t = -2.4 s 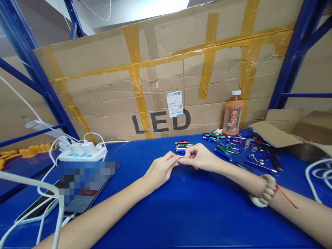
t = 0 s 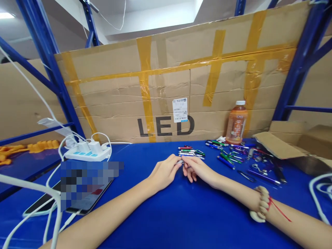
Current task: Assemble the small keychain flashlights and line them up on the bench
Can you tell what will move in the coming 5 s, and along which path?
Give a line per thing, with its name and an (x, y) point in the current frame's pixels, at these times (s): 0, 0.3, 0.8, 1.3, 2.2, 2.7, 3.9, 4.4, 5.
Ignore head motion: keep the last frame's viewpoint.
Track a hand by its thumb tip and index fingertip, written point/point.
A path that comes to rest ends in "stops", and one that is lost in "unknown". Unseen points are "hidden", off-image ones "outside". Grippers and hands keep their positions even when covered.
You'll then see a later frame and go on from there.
right hand: (180, 155)/(185, 166) (181, 154)/(185, 166) (180, 154)/(186, 166) (180, 155)/(186, 167) (181, 155)/(186, 168) (182, 159)/(188, 172) (182, 161)/(185, 170) stops

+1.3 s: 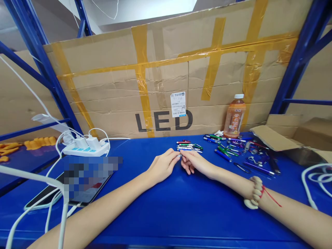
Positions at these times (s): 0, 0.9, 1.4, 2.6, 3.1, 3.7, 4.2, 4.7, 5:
right hand: (178, 149)/(184, 160) (179, 149)/(184, 161) (180, 153)/(185, 165) (179, 155)/(182, 164) (179, 155)/(182, 156) (179, 157)/(179, 157) (180, 156)/(179, 156) (183, 158)/(182, 159) (182, 160)/(183, 162)

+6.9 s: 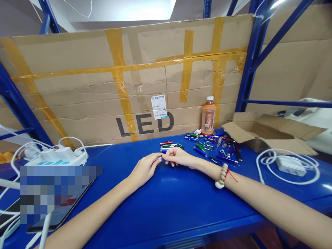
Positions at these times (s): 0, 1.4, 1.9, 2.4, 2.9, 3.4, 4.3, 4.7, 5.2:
left hand: (161, 159)/(166, 156) (159, 159)/(160, 159) (158, 158)/(160, 156) (158, 158)/(160, 156) (158, 157)/(160, 151) (159, 158)/(165, 155) (159, 158)/(162, 160) (160, 162)/(160, 164) (160, 163)/(161, 163)

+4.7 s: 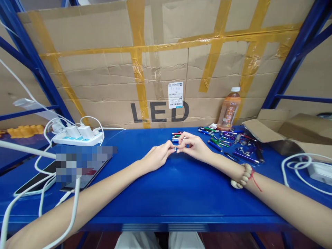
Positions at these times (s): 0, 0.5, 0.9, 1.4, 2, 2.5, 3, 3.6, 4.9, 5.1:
small keychain flashlight: (175, 149) (174, 149) (173, 148) (172, 148) (170, 147) (161, 146) (156, 146) (157, 147) (165, 145) (167, 147)
small metal keychain clip: hidden hidden hidden hidden (173, 156) hidden hidden hidden (177, 147) hidden
left hand: (174, 150)/(173, 152) (173, 150)/(174, 151) (173, 150)/(173, 150) (171, 149)/(174, 150) (172, 149)/(168, 153) (163, 132)/(163, 149) (156, 132)/(157, 148) (158, 133)/(157, 149) (168, 145)/(167, 146) (168, 150)/(170, 151)
right hand: (177, 149)/(179, 152) (176, 151)/(180, 152) (175, 149)/(180, 151) (168, 151)/(176, 154) (171, 145)/(174, 147) (174, 150)/(176, 152) (169, 157)/(171, 156) (171, 154)/(169, 153) (173, 142)/(171, 143) (171, 145)/(169, 146)

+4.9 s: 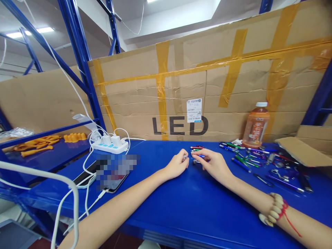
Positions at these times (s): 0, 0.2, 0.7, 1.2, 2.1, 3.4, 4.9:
small keychain flashlight: (185, 158) (187, 160) (186, 157) (184, 156) (193, 155) stops
left hand: (188, 159)/(187, 159) (189, 164)/(190, 164) (189, 158)/(188, 160) (193, 156)/(187, 158) (194, 159)/(198, 156) (193, 159)/(197, 163) (194, 161)/(198, 158)
right hand: (194, 156)/(191, 156) (192, 158)/(189, 159) (191, 159)/(187, 158) (194, 162)/(194, 163) (198, 154)/(199, 155) (198, 160)/(197, 161) (193, 157)/(197, 163)

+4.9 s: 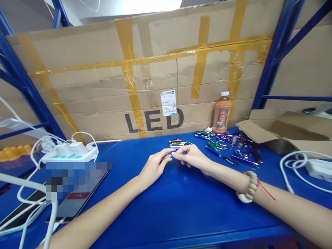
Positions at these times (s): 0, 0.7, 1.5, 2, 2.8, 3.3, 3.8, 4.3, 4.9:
left hand: (171, 158)/(175, 154) (171, 155)/(175, 151) (171, 155)/(173, 147) (171, 157)/(176, 152) (167, 154)/(172, 154) (168, 154)/(171, 159) (172, 161)/(174, 162) (171, 161)/(175, 160) (170, 159)/(172, 158)
right hand: (169, 154)/(174, 158) (170, 151)/(174, 156) (171, 149)/(172, 156) (171, 154)/(173, 158) (170, 151)/(172, 149) (173, 156)/(167, 152) (174, 162)/(174, 163) (172, 162)/(175, 162) (168, 158)/(173, 159)

